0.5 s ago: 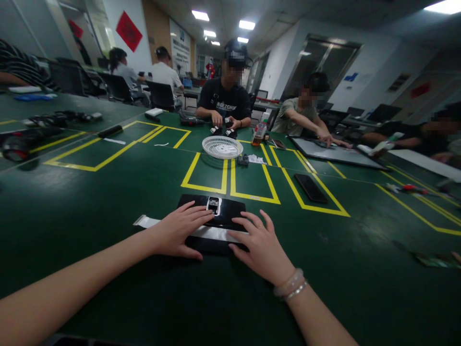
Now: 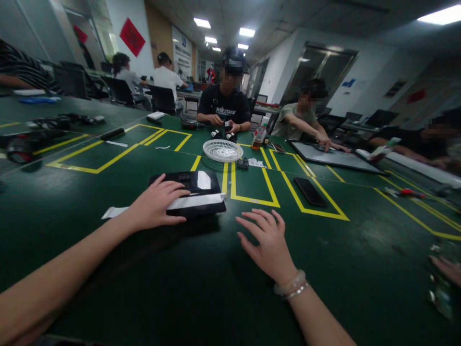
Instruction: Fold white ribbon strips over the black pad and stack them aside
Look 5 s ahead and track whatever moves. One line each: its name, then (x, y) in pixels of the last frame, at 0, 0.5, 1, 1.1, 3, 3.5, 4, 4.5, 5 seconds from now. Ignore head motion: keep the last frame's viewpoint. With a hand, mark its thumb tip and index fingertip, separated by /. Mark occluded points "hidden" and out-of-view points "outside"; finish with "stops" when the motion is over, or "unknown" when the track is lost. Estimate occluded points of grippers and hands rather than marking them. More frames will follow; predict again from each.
black monitor stand base: (187, 195) (85, 179) (78, 177) (78, 177) (81, 178) (99, 179) (197, 222) (211, 233) (208, 229)
white flat ribbon cable: (167, 205) (78, 192) (69, 191) (68, 191) (205, 222) (213, 217) (250, 197) (222, 209) (189, 236)
left hand: (185, 217)/(188, 194) (114, 178)/(100, 172) unknown
right hand: (242, 232)/(237, 220) (238, 237)/(232, 228) (238, 238)/(231, 230) (238, 238)/(231, 231) (237, 240)/(231, 226) (241, 237)/(237, 226) (258, 218)/(261, 210) (242, 232)/(241, 217) (233, 248)/(223, 238)

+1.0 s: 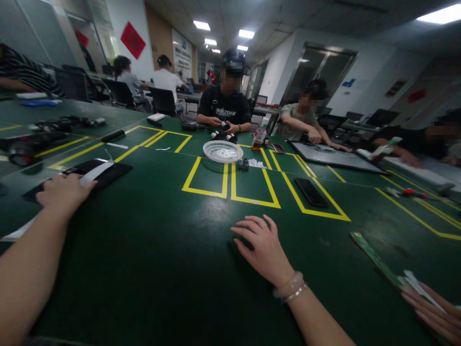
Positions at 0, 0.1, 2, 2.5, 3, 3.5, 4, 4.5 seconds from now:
black monitor stand base: (79, 179) (79, 179) (82, 180) (99, 181) (197, 223) (211, 234) (208, 231) (208, 231)
white flat ribbon cable: (70, 193) (69, 193) (205, 224) (213, 219) (250, 198) (222, 211) (189, 238) (188, 237)
right hand: (238, 240)/(232, 232) (238, 240)/(232, 232) (237, 242)/(231, 227) (242, 238)/(238, 227) (258, 219)/(262, 211) (242, 234)/(241, 219) (233, 250)/(223, 240) (228, 255)/(221, 247)

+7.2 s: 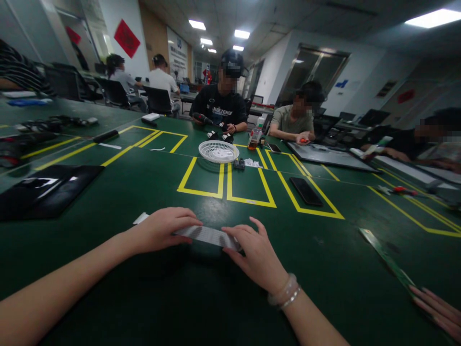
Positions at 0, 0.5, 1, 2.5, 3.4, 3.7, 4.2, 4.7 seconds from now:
black monitor stand base: (49, 190) (45, 189) hidden (206, 232) (200, 223) (156, 181) (56, 186) (54, 187)
white flat ribbon cable: (187, 231) (254, 181) (271, 190) (186, 238) (180, 228) (132, 196) (61, 196) (107, 204)
left hand: (188, 235)/(199, 222) (90, 186)/(61, 188) unknown
right hand: (229, 247)/(223, 229) (266, 209)/(268, 202) (275, 206)/(274, 203) (229, 251)/(220, 248) (235, 241)/(223, 226) (236, 241)/(224, 227) (233, 244)/(222, 233) (233, 245)/(222, 234)

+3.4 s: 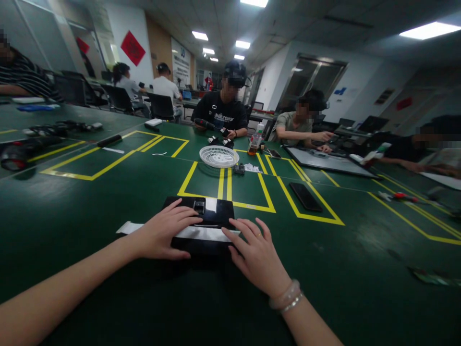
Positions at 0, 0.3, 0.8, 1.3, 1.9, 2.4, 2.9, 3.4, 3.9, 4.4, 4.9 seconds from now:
black monitor stand base: (200, 227) (157, 185) (62, 190) (61, 190) (61, 190) (61, 190) (62, 190) (112, 180) (205, 243) (207, 243) (204, 237)
white flat ribbon cable: (180, 232) (134, 199) (64, 199) (109, 207) (172, 219) (193, 220) (256, 192) (254, 192) (257, 190) (203, 213) (180, 240)
left hand: (187, 253)/(202, 222) (158, 204)/(158, 188) (98, 190)/(80, 198) unknown
right hand: (233, 246)/(222, 231) (234, 246)/(223, 231) (232, 249)/(221, 237) (231, 250)/(221, 238) (226, 253)/(222, 245) (233, 242)/(232, 230) (264, 214)/(268, 206) (268, 212)/(266, 211) (265, 213)/(264, 209) (236, 236)/(230, 224) (232, 253)/(219, 247)

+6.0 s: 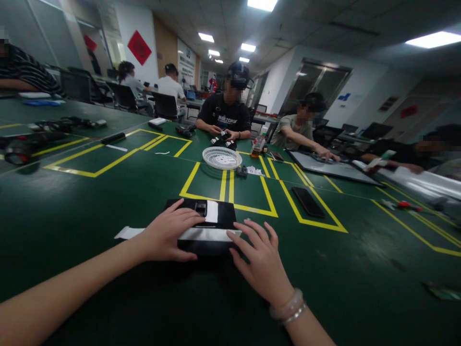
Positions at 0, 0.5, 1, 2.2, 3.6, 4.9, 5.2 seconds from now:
black monitor stand base: (200, 229) (106, 179) (78, 182) (82, 185) (90, 183) (209, 242) (208, 239)
white flat ribbon cable: (180, 234) (91, 193) (67, 199) (183, 239) (235, 202) (188, 232) (186, 239)
left hand: (195, 254)/(206, 222) (124, 187)/(116, 177) (108, 186)/(94, 184) (182, 247)/(201, 235) (114, 182)/(93, 172) (183, 235)/(203, 231) (186, 244)/(201, 240)
right hand: (235, 248)/(227, 234) (236, 249)/(226, 237) (236, 249)/(226, 238) (226, 263)/(218, 242) (250, 231)/(250, 214) (238, 245)/(225, 236) (237, 254)/(221, 248)

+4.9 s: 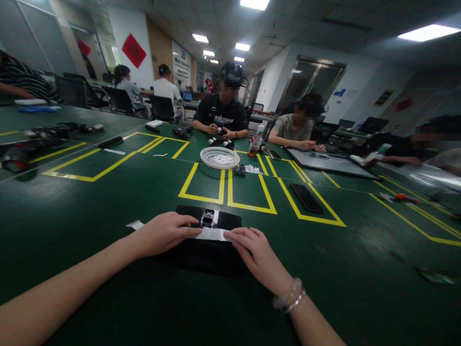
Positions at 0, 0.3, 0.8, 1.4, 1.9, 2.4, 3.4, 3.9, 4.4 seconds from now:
black monitor stand base: (208, 240) (208, 237) (208, 237) (204, 238) (125, 180) (75, 188) (73, 190) (74, 188) (110, 202)
white flat ribbon cable: (187, 232) (185, 239) (183, 241) (182, 241) (112, 194) (69, 204) (181, 244) (233, 198) (236, 196)
left hand: (183, 234)/(203, 230) (186, 243)/(201, 239) (189, 259)/(205, 236) (190, 267)/(209, 232) (142, 194)/(134, 179) (108, 193)/(101, 195) (189, 256)/(204, 240) (110, 190)/(97, 194) unknown
right hand: (237, 242)/(223, 234) (236, 251)/(221, 246) (225, 262)/(217, 250) (231, 250)/(221, 231) (234, 245)/(225, 227) (234, 246)/(225, 228) (227, 258)/(217, 239) (252, 223)/(254, 211) (256, 221)/(258, 210)

